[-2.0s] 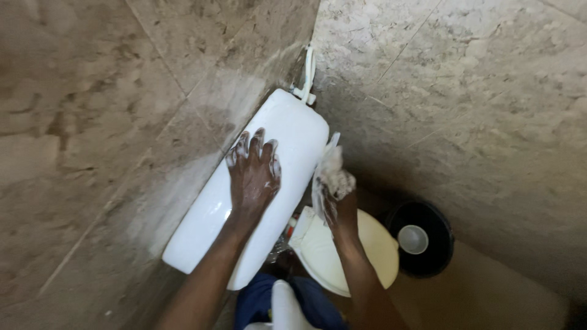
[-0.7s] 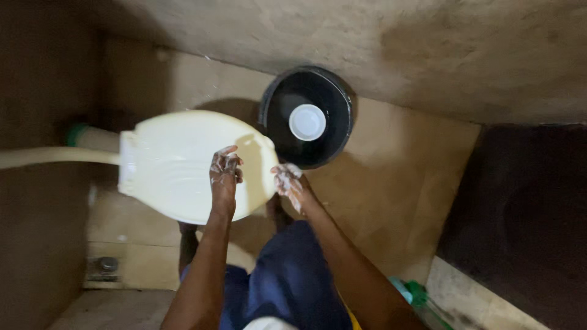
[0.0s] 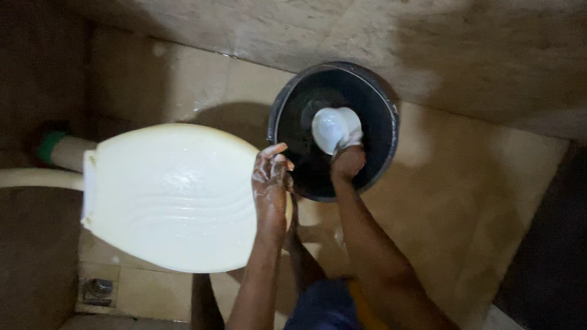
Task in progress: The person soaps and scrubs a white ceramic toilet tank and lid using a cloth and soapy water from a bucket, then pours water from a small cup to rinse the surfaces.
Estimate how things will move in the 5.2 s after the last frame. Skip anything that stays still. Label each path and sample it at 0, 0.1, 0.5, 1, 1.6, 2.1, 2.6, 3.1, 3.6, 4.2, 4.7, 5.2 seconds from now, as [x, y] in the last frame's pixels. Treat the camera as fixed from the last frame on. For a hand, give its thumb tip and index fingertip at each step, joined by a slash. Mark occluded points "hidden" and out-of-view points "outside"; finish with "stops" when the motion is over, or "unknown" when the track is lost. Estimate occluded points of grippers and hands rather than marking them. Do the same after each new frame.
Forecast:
small white plastic cup: [336, 129] [326, 127] [343, 129] [268, 218] hidden hidden hidden hidden outside outside outside hidden
left hand: [281, 157]/[283, 149] [281, 157]/[284, 150] [266, 186]/[278, 178] unknown
right hand: [340, 148]/[344, 145] [331, 148]/[335, 144] [360, 162]/[357, 155] outside/[361, 273] unknown

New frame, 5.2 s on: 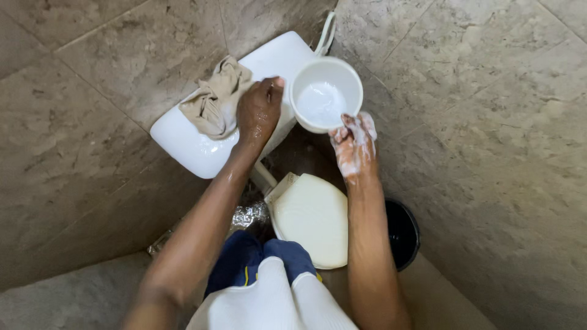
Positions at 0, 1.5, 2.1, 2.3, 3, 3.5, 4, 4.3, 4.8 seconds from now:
beige cleaning cloth: [216, 99] [216, 99] [216, 99] [216, 99] [216, 99] [216, 99] [216, 99] [225, 82] [217, 90]
small white plastic cup: [326, 94] [307, 61] [312, 205] [322, 218] [368, 228] [366, 227] [375, 187] [311, 124] [263, 58]
left hand: [282, 86]/[279, 82] [266, 96]/[272, 97] [297, 201]/[299, 203] [303, 206]/[303, 208] [320, 195]/[323, 195] [327, 193]/[328, 193] [312, 161]/[314, 155] [236, 96]/[227, 73] [249, 68]/[244, 60]
right hand: [345, 115]/[352, 118] [319, 77]/[327, 76] [320, 216]/[321, 224] [332, 227]/[332, 234] [369, 236]/[373, 242] [367, 236]/[369, 237] [387, 206]/[391, 210] [316, 138]/[328, 144] [271, 64]/[286, 69]

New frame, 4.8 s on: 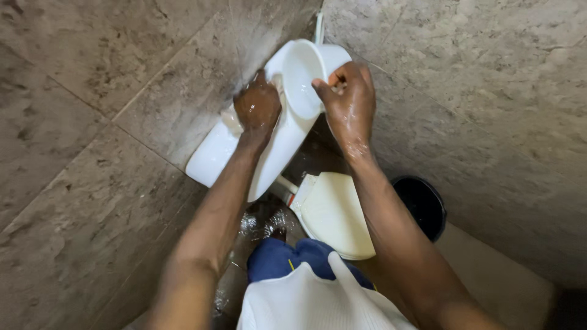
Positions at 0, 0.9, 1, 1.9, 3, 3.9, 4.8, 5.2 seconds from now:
beige cleaning cloth: [240, 114] [276, 94] [270, 96] [277, 95] [312, 63] [318, 64] stops
small white plastic cup: [312, 78] [394, 92] [401, 143] [405, 202] stops
left hand: [276, 87]/[269, 80] [305, 97]/[305, 74] [303, 91]/[298, 68] [270, 82]/[244, 84] [310, 22]/[302, 27] [315, 25]/[308, 31] [328, 14]/[325, 22] [327, 17]/[324, 27]
right hand: [319, 82]/[336, 84] [397, 114]/[402, 117] [417, 153]/[414, 156] [304, 79]/[287, 80] [306, 87]/[323, 60] [299, 55]/[298, 60] [312, 28]/[320, 13] [298, 59]/[293, 56]

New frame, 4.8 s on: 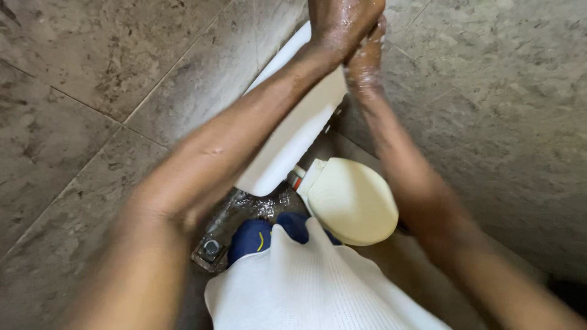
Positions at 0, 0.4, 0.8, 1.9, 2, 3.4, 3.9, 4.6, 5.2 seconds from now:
beige cleaning cloth: [350, 65] [350, 66] [356, 68] [358, 84] [352, 120] [310, 295] [330, 264] [349, 286] [344, 290]
left hand: [372, 10]/[368, 18] [369, 13]/[365, 23] [357, 16]/[366, 13] [360, 115]/[326, 71] [357, 151]/[324, 108] [312, 298]/[305, 276] [304, 318]/[297, 295] [354, 272]/[333, 258] [376, 299]/[352, 297]
right hand: [350, 23]/[360, 6] [333, 58]/[328, 53] [331, 75]/[333, 67] [348, 121]/[349, 91] [358, 146]/[355, 109] [337, 281]/[343, 242] [353, 264]/[350, 235] [375, 295]/[377, 283] [339, 292]/[323, 272]

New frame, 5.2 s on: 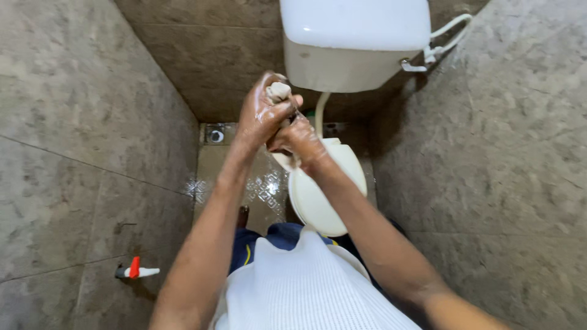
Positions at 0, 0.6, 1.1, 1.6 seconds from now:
beige cleaning cloth: [281, 108] [246, 64] outside [222, 10]
left hand: [300, 96]/[286, 84] [254, 62]/[255, 58] outside [198, 2]/outside
right hand: [272, 129]/[274, 116] [254, 84]/[249, 52] [209, 36]/[217, 17] [216, 68]/[212, 60]

